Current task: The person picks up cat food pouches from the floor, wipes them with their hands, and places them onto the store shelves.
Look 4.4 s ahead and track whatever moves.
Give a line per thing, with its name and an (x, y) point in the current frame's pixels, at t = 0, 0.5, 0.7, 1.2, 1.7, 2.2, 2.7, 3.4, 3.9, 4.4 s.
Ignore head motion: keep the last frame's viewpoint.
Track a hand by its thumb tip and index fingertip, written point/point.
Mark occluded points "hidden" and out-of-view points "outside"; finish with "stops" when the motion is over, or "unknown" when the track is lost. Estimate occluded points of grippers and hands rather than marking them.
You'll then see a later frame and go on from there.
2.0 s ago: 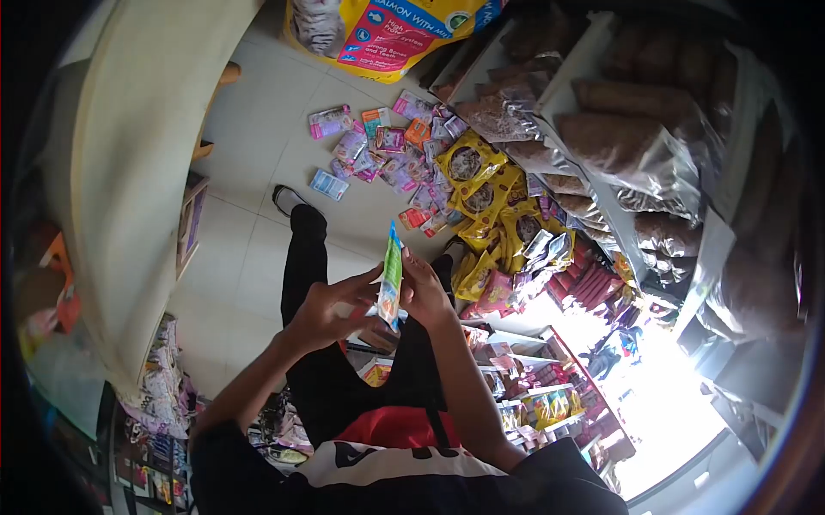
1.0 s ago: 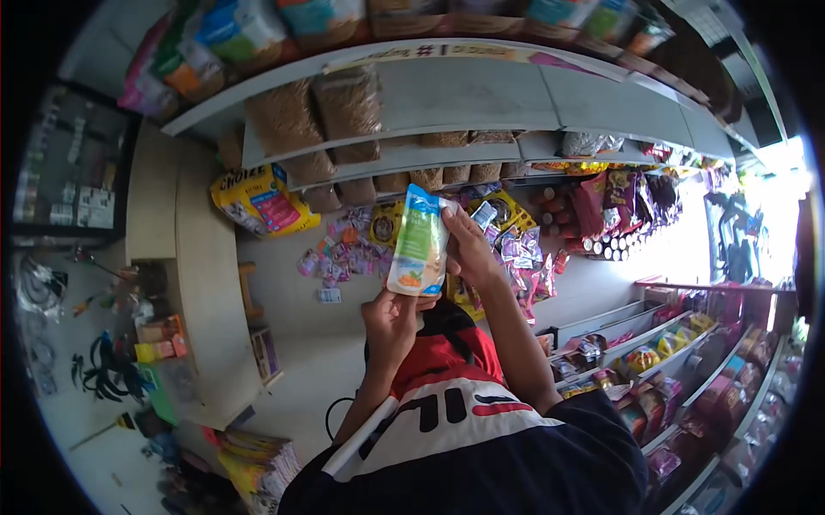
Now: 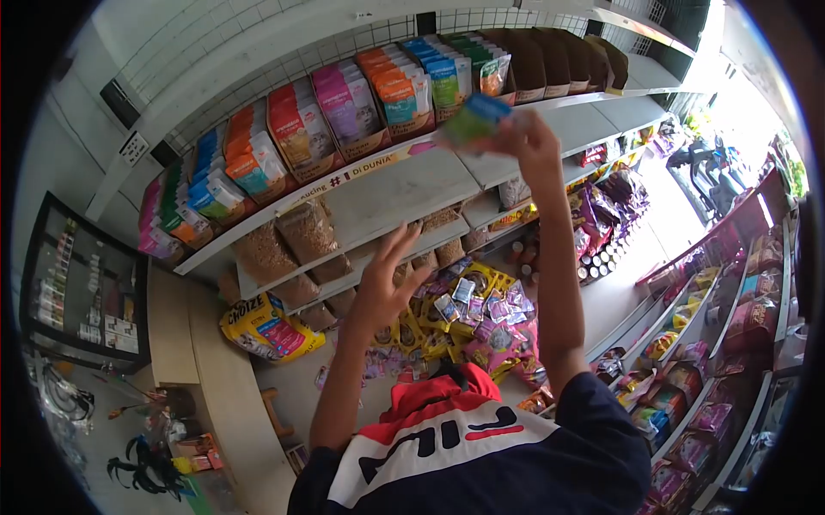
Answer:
blue and green cat food pouch: (472, 121) (448, 80) (445, 84) (445, 99) hidden hidden hidden hidden hidden hidden
left hand: (428, 270)/(418, 229) (412, 170)/(407, 122) (416, 170)/(407, 121) unknown
right hand: (504, 123)/(500, 120) (459, 79)/(470, 72) (454, 101)/(462, 100) (450, 85)/(451, 61) (456, 119)/(466, 98) (439, 304)/(423, 308) (345, 322)/(337, 329) (330, 394)/(336, 399) (354, 386)/(361, 383) (361, 378)/(364, 370)

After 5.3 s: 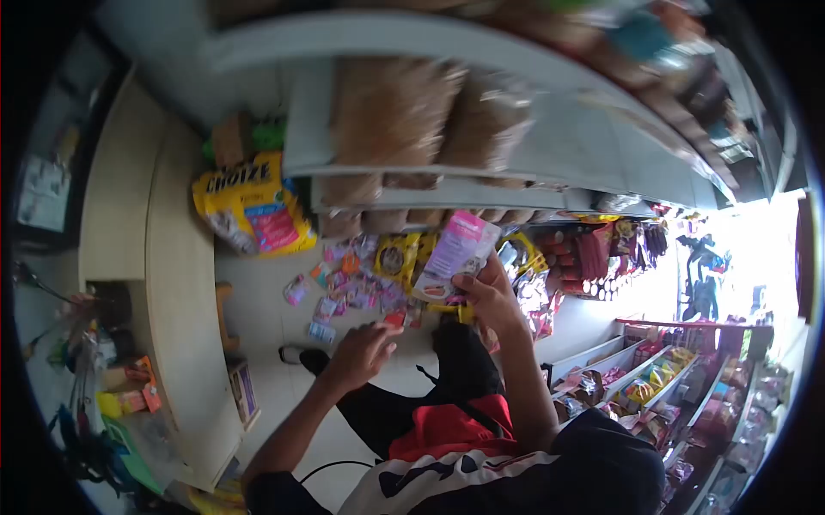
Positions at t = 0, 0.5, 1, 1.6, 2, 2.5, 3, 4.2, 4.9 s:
pink and lilac cat food pouch: (456, 257) (735, 269) (774, 191) (711, 95) (705, 90) stops
pink and lilac cat food pouch: hidden hidden hidden hidden hidden hidden hidden (345, 334) (444, 305)
left hand: (395, 350)/(400, 334) (568, 375)/(574, 358) (623, 330)/(626, 305) (653, 313)/(656, 287) (617, 326)/(620, 303) (362, 381)/(352, 364) (342, 349)/(342, 348) (331, 324)/(326, 313) (470, 306)/(452, 307)
right hand: (465, 268)/(463, 243) (742, 281)/(736, 274) (785, 211)/(783, 197) (721, 117)/(724, 105) (705, 164)/(703, 144) (443, 321)/(429, 311) (396, 326)/(395, 331) (336, 316)/(337, 316) (491, 284)/(482, 278)

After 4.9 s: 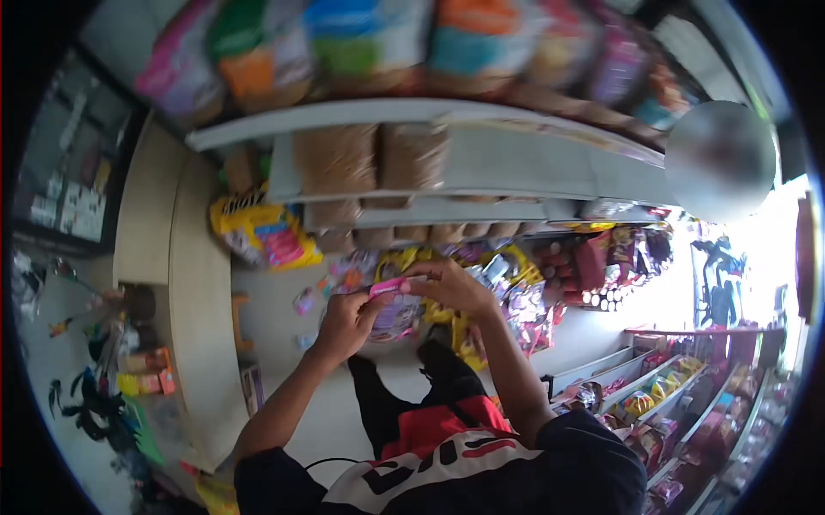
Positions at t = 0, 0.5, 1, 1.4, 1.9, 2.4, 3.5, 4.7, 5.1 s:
pink and lilac cat food pouch: (393, 306) (676, 131) (638, 78) (631, 81) (640, 90) stops
pink and lilac cat food pouch: (304, 300) (304, 300) (304, 300) (304, 300) (304, 300) (304, 300) (304, 310) (640, 282) (734, 192)
left hand: (387, 301)/(378, 303) (682, 135)/(668, 110) (636, 70)/(632, 36) (632, 90)/(636, 61) (397, 313)/(394, 307) (314, 350)/(316, 347) (278, 317)/(280, 317) (582, 287)/(573, 272) (697, 174)/(691, 152)
right hand: (404, 284)/(404, 280) (705, 134)/(696, 133) (665, 79)/(671, 67) (647, 97)/(647, 78) (521, 255)/(513, 240) (337, 295)/(331, 292) (307, 307)/(302, 300) (622, 261)/(619, 232) (711, 177)/(712, 157)

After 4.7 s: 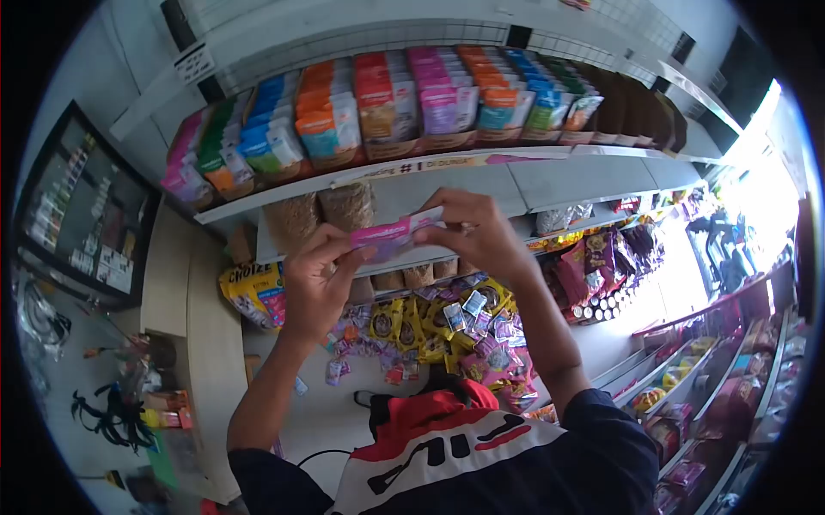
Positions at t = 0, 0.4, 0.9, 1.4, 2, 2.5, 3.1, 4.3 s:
pink and lilac cat food pouch: (394, 237) (476, 137) (451, 117) stops
left hand: (367, 253)/(364, 247) (447, 149)/(433, 138) (433, 111)/(423, 116) (431, 120)/(419, 114) (524, 201)/(481, 173) (528, 298)/(489, 269) (526, 304)/(493, 277) (517, 346)/(487, 309)
right hand: (423, 235)/(416, 216) (502, 139)/(505, 124) (469, 108)/(478, 100) (470, 114)/(473, 115) (522, 166)/(519, 158) (515, 196)/(511, 192) (521, 206)/(519, 201) (497, 250)/(495, 242)

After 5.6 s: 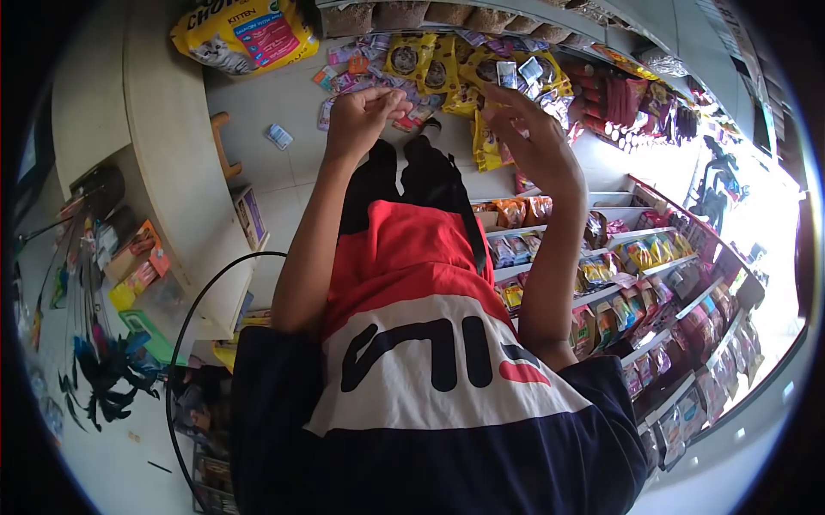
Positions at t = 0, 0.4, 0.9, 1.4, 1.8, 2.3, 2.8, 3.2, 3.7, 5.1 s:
left hand: (401, 94)/(402, 96) (368, 76)/(373, 83) unknown
right hand: (489, 116)/(491, 87) (493, 128)/(493, 95) (621, 186)/(622, 147) (625, 203)/(621, 170) (526, 162)/(513, 131) (421, 128)/(420, 137) (365, 83)/(369, 81) (377, 94)/(378, 85) (368, 97)/(372, 89) unknown

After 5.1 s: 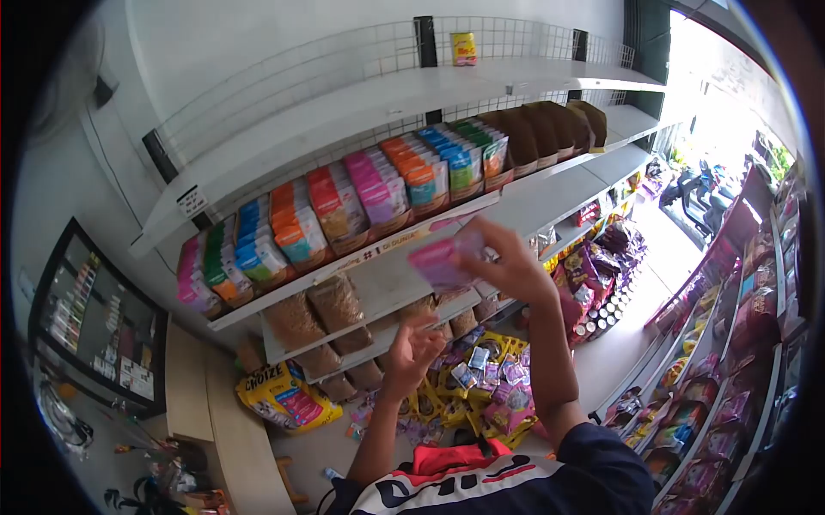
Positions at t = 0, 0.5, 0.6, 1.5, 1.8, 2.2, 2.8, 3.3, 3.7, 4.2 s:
pale purple cat food pouch: (445, 260) (428, 227) (412, 220) (376, 209) (385, 192) (545, 142) (505, 118) (513, 121) (518, 122) hidden
left hand: (437, 339)/(433, 320) (409, 233)/(406, 218) (404, 227)/(400, 213) (370, 220)/(369, 217) (378, 213)/(374, 209) (492, 196)/(486, 178) (473, 198)/(469, 163) (473, 200)/(466, 165) (476, 207)/(466, 185) (389, 326)/(387, 323)
right hand: (462, 250)/(463, 233) (441, 233)/(432, 217) (430, 220)/(419, 207) (410, 204)/(408, 200) (410, 193)/(410, 189) (549, 145)/(547, 140) (501, 115)/(502, 105) (511, 140)/(508, 133) (532, 227)/(526, 222) (510, 270)/(502, 269)

